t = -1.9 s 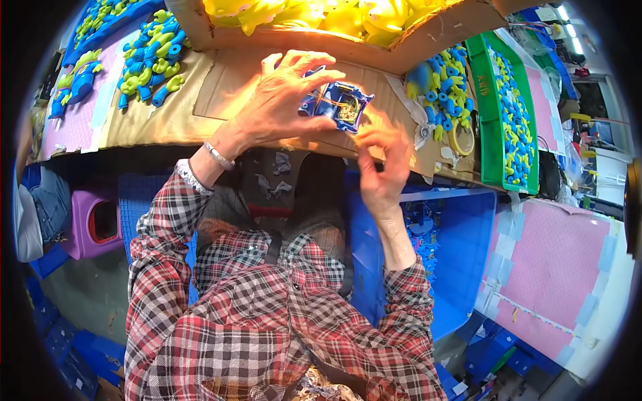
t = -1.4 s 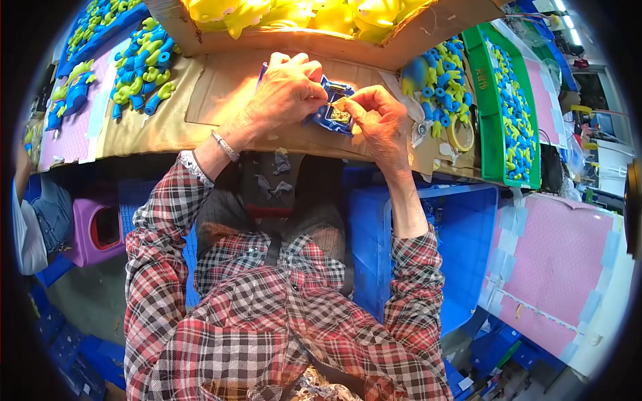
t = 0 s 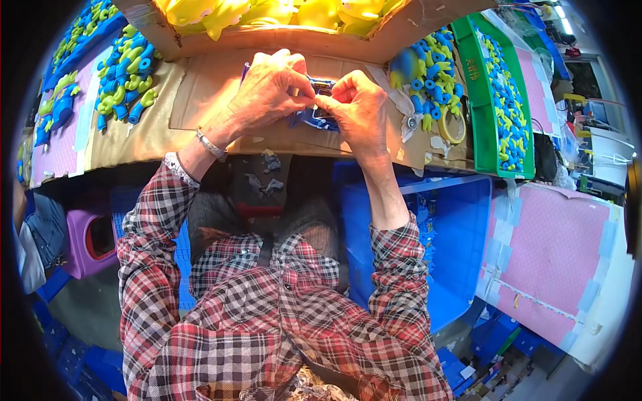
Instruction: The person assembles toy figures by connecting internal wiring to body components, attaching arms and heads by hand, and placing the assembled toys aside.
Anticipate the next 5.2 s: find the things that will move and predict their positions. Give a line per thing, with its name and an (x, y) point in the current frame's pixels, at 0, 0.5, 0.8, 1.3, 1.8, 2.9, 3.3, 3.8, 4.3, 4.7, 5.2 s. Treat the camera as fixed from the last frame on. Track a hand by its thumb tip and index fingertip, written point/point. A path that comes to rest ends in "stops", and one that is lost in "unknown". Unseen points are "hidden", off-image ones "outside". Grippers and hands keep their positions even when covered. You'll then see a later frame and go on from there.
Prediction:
blue toy body shell with wiring: (309, 100) (304, 109) (321, 102) (289, 100) (279, 108) (233, 104) (233, 104) (233, 104) (233, 104) (233, 104) (239, 109)
blue toy arm with green hand: hidden hidden hidden hidden hidden (146, 100) (155, 99) (205, 92) (217, 112) (219, 110) (221, 117)
blue toy arm with green hand: hidden hidden hidden (396, 84) (384, 83) (294, 80) (265, 46) (250, 63) (250, 64) (251, 63) (256, 66)
left hand: (308, 105)/(307, 100) (315, 103)/(315, 101) (305, 100)/(304, 86) (275, 121)/(302, 74) (267, 131)/(295, 85) (149, 104)/(139, 98) (153, 105)/(147, 97) (209, 101)/(204, 86) (219, 104)/(209, 108) (219, 96)/(213, 90) (223, 105)/(216, 100)
right hand: (317, 98)/(336, 94) (320, 91)/(326, 91) (387, 94)/(392, 94) (391, 97)/(400, 85) (376, 109)/(370, 97) (298, 87)/(298, 74) (270, 51)/(264, 39) (255, 71)/(253, 58) stops

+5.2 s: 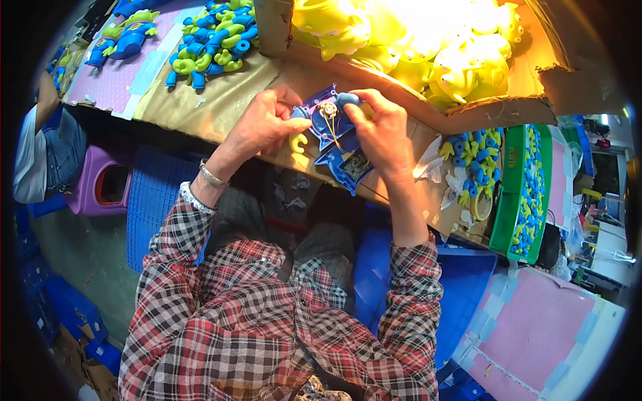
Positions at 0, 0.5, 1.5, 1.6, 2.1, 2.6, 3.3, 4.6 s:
blue toy body shell with wiring: (334, 138) (342, 144) (341, 157) (344, 160) (341, 140) (343, 136) (336, 135) (336, 135)
blue toy arm with green hand: (298, 131) (295, 147) (297, 151) (298, 149) (302, 132) (303, 127) stops
blue toy arm with green hand: (351, 101) (347, 98) (347, 101) (347, 99) (349, 88) stops
white paper scrap: (429, 161) (429, 161) (429, 161) (429, 161) (436, 153) (360, 249) hidden hidden
left hand: (311, 123)/(301, 114) (333, 95)/(337, 87) (346, 109)/(341, 99) (349, 108)/(343, 99) (344, 88)/(335, 85) (337, 81)/(327, 72) (292, 95)/(289, 88) (333, 224)/(334, 221)
right hand: (347, 107)/(350, 94) (356, 98)/(347, 95) (347, 82)/(358, 102) (346, 84)/(355, 103) (429, 165)/(430, 160) (374, 257)/(374, 250) (443, 182)/(448, 184) (378, 301)/(382, 295)

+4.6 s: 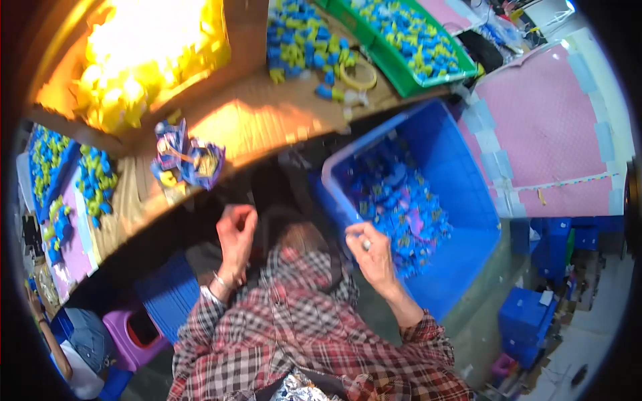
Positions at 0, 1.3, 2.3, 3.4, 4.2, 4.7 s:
left hand: (253, 214)/(251, 212) (256, 233)/(256, 231) (282, 248)/(281, 245) (199, 264)/(190, 267) (212, 279)/(194, 268) (155, 270)/(150, 269)
right hand: (350, 239)/(351, 231) (299, 41)/(297, 42) (352, 230)/(359, 219) (339, 223)/(350, 219) (346, 221)/(362, 215) (258, 146)/(257, 122)

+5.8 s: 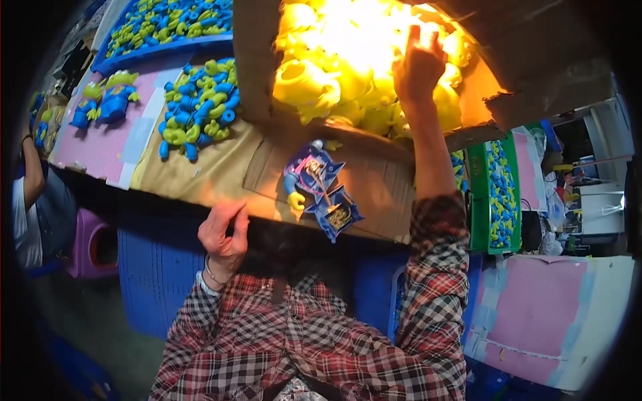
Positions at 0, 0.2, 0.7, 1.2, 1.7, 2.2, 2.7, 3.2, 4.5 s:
blue toy body shell with wiring: (324, 192) (324, 192) (316, 184) (311, 175) (306, 180) (305, 181) (301, 184) (329, 186) (338, 179)
blue toy arm with green hand: (293, 192) (293, 192) (292, 193) (291, 187) (291, 205) (288, 205) (285, 208) (298, 215) (306, 217)
blue toy arm with green hand: (325, 145) (325, 145) (323, 144) (322, 141) (310, 144) (306, 146) (302, 147) (307, 145) hidden
yellow-green three-eyed toy head: (419, 55) (403, 111) (264, 187) (254, 182) (266, 169) (282, 164) (280, 165) (272, 171) (273, 168)
left hand: (243, 209)/(244, 202) (265, 206)/(263, 188) (267, 180)/(270, 162) (257, 169)/(240, 143) (277, 156)/(271, 141) (298, 157)/(287, 143) (292, 157)/(284, 144) (321, 195)/(326, 184) (318, 185)/(313, 181)
right hand: (401, 46)/(410, 32) (385, 122)/(393, 90) (319, 207)/(340, 175) (309, 199)/(326, 162) (313, 208)/(319, 171) (313, 208)/(318, 171) (312, 210)/(316, 171) (339, 212)/(354, 166) (325, 202)/(350, 150)

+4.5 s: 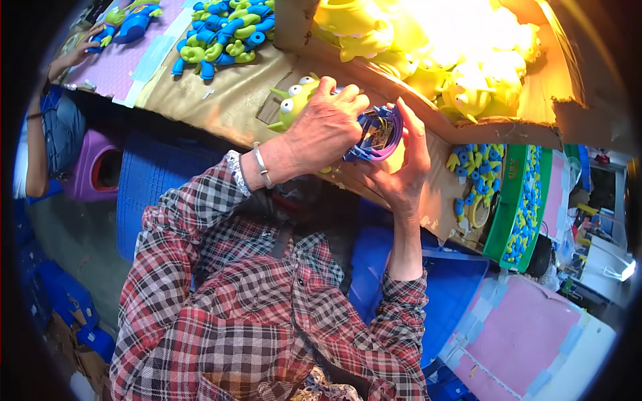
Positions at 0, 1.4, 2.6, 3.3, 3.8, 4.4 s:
blue toy body shell with wiring: (371, 135) (331, 126) (337, 153) (348, 132) (313, 231) (290, 282)
blue toy arm with green hand: (326, 168) (312, 155) (333, 176) (327, 164) hidden hidden
blue toy arm with green hand: hidden (336, 87) hidden (348, 92) (320, 215) (305, 289)
yellow-green three-eyed toy head: (301, 104) (302, 102) (316, 125) (309, 117) (311, 185) (314, 252)
left hand: (349, 135)/(344, 129) (302, 103)/(307, 76) (341, 139)/(320, 101) (328, 137)/(308, 93) (301, 177)/(315, 172) (329, 230)/(334, 230)
right hand: (354, 155)/(398, 103) (332, 154)/(331, 91) (329, 95)/(339, 70) (365, 111)/(381, 104) (277, 242)/(330, 223) (353, 230)/(331, 202)

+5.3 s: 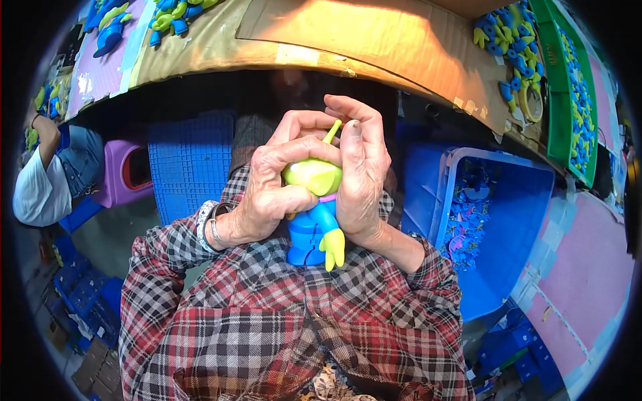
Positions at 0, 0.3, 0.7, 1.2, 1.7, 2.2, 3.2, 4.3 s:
blue toy body shell with wiring: (312, 231) (308, 229) (310, 226) (309, 241) (307, 204) (333, 110) (151, 73) (92, 55)
blue toy arm with green hand: (330, 236) (325, 232) (331, 229) (332, 242) (331, 194) (353, 63) (168, 39) hidden
yellow-green three-eyed toy head: (314, 172) (310, 173) (318, 170) (327, 183) (307, 149) (345, 39) (122, 37) (81, 42)
left hand: (308, 204)/(341, 164) (307, 197)/(336, 163) (317, 190)/(344, 155) (336, 142)/(341, 144) (291, 132)/(318, 135) (329, 41)/(343, 42) (137, 28)/(124, 19) unknown
right hand: (355, 120)/(332, 103) (349, 122)/(333, 104) (354, 122)/(336, 100) (348, 136)/(334, 106) (340, 141)/(327, 117) (377, 39)/(364, 29) (288, 43)/(306, 8) (485, 167)/(496, 162)

